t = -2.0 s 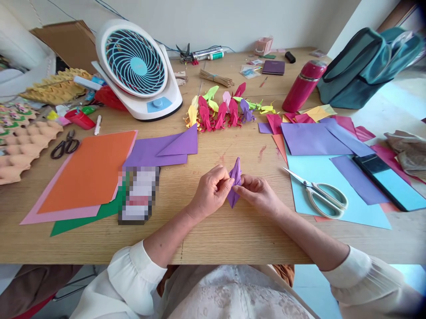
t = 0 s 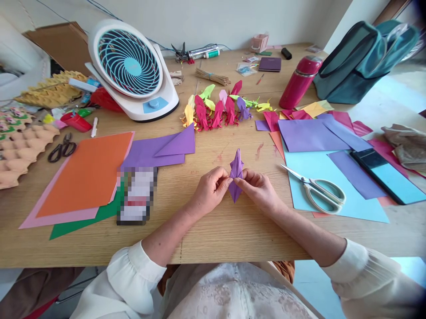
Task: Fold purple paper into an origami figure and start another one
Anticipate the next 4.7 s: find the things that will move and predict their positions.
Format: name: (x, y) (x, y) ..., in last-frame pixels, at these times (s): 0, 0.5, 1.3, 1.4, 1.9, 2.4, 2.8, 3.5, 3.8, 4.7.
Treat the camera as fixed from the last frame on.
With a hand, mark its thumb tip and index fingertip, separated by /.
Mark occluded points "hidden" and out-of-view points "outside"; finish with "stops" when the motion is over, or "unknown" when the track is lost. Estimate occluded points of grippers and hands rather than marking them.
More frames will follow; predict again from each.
folded purple origami piece: (236, 175) (231, 180) (220, 173) (227, 177) (219, 170) (222, 175) (230, 187) (236, 186) (234, 185) (238, 196)
left hand: (231, 179)/(225, 185) (236, 178)/(227, 183) (223, 167)/(213, 177) (230, 173)/(218, 182) (222, 165)/(212, 175) (225, 170)/(215, 178) (235, 185)/(219, 188) (236, 191)/(228, 196) (238, 189)/(225, 195) (238, 196)/(232, 204)
right hand: (233, 179)/(240, 185) (229, 185)/(235, 191) (229, 183)/(231, 194) (228, 185)/(236, 198) (225, 195)/(231, 205) (236, 179)/(238, 182) (234, 181)/(235, 182) (237, 177)/(241, 184) (232, 183)/(234, 184) (258, 199)/(255, 198)

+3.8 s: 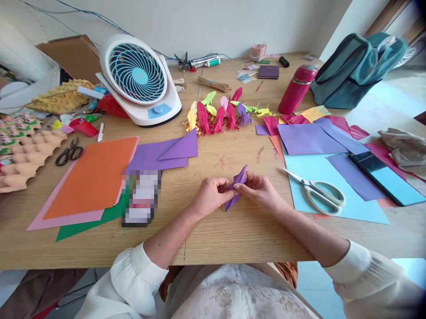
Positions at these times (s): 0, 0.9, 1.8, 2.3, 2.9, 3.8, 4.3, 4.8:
folded purple origami piece: (236, 187) (240, 197) (234, 207) (235, 205) (234, 205) (229, 207) stops
left hand: (240, 191)/(227, 197) (240, 198)/(234, 206) (225, 205)/(231, 208) (229, 214)/(231, 213) (228, 212)/(228, 213) (219, 216)/(222, 216) stops
right hand: (234, 185)/(236, 186) (260, 200)/(257, 200) (245, 212)/(238, 210) (245, 209)/(241, 210) (240, 212)/(240, 215) stops

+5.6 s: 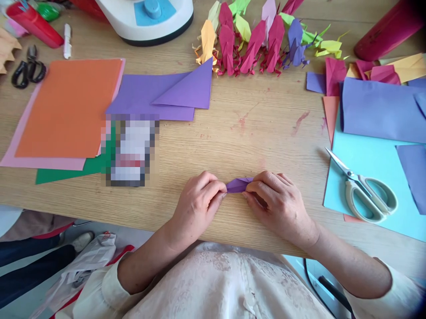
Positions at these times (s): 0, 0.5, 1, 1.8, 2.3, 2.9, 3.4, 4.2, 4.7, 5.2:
folded purple origami piece: (239, 185) (240, 184) (242, 191) (240, 190) (239, 189) (240, 188) (241, 188) (240, 190) (240, 191) (244, 192)
left hand: (222, 191)/(224, 195) (226, 191)/(229, 193) (225, 192)/(227, 197) (222, 191)/(225, 195) (219, 192)/(223, 194) (216, 190)/(221, 193) (218, 188)/(223, 188) (220, 213)/(234, 197) (224, 215)/(237, 198) (227, 217)/(238, 199)
right hand: (249, 190)/(248, 195) (248, 190)/(248, 193) (249, 196)/(249, 201) (248, 195)/(251, 199) (251, 195)/(239, 197) (251, 196)/(237, 199) (250, 196)/(237, 198) (252, 195)/(255, 200) (252, 195)/(253, 200) (261, 195)/(258, 195)

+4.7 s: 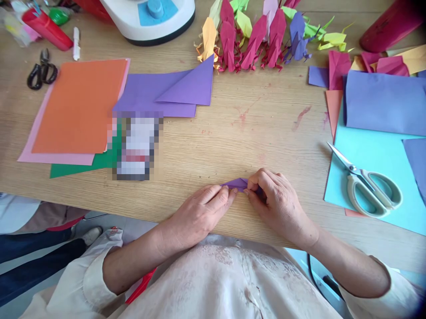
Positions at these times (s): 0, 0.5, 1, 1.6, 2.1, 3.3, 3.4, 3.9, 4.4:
left hand: (224, 208)/(237, 192) (227, 209)/(238, 193) (223, 208)/(244, 191) (230, 212)/(246, 193) (233, 210)/(241, 192) (228, 208)/(236, 191) (226, 208)/(233, 190) (234, 180)/(249, 175) (243, 183)/(248, 185)
right hand: (251, 188)/(253, 193) (261, 189)/(258, 188) (262, 190)/(257, 191) (261, 190)/(256, 192) (262, 190)/(256, 192) (253, 191)/(251, 191) (253, 191)/(251, 191) (251, 191)/(252, 196) (264, 182)/(258, 185)

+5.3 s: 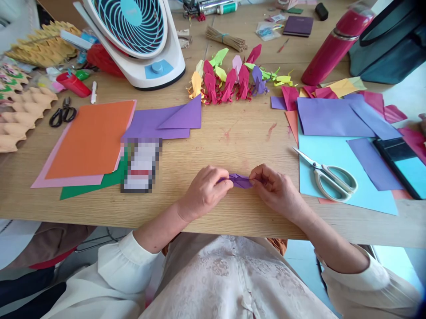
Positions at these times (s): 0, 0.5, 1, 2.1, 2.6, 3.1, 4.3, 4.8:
left hand: (226, 185)/(231, 187) (235, 190)/(239, 190) (236, 192)/(243, 189) (239, 190)/(243, 188) (238, 188)/(242, 190) (239, 189)/(241, 191) (243, 189)/(240, 190) (242, 188)/(240, 190)
right hand: (254, 182)/(253, 182) (253, 192)/(252, 188) (251, 197)/(247, 198) (254, 192)/(248, 194) (253, 192)/(248, 196) (262, 198)/(261, 202) (254, 192)/(256, 199) (264, 213)/(252, 195)

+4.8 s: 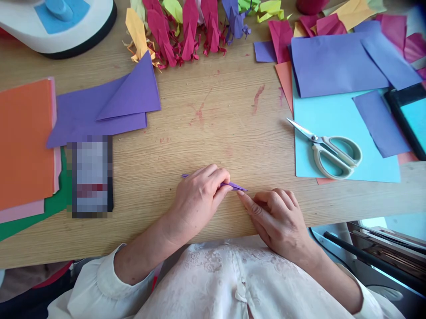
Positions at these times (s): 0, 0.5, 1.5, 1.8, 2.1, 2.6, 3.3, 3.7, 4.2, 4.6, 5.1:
folded purple origami piece: (226, 183) (227, 183) (226, 183) (227, 183) (227, 183) (227, 183) (224, 184) (224, 184) (216, 181) stops
left hand: (228, 184)/(225, 188) (229, 185)/(226, 187) (229, 185)/(225, 186) (230, 185)/(225, 187) (230, 186)/(224, 187) (231, 185)/(225, 187) (219, 188)/(220, 193) (220, 184)/(221, 187) (206, 203)/(226, 190) stops
right hand: (256, 208)/(240, 194) (252, 207)/(238, 192) (253, 208)/(245, 191) (251, 206)/(245, 189) (259, 208)/(252, 188) (252, 208)/(243, 190) (253, 204)/(240, 191) (253, 204)/(240, 191) (253, 203)/(239, 192) (252, 204)/(238, 191) (252, 204)/(237, 188)

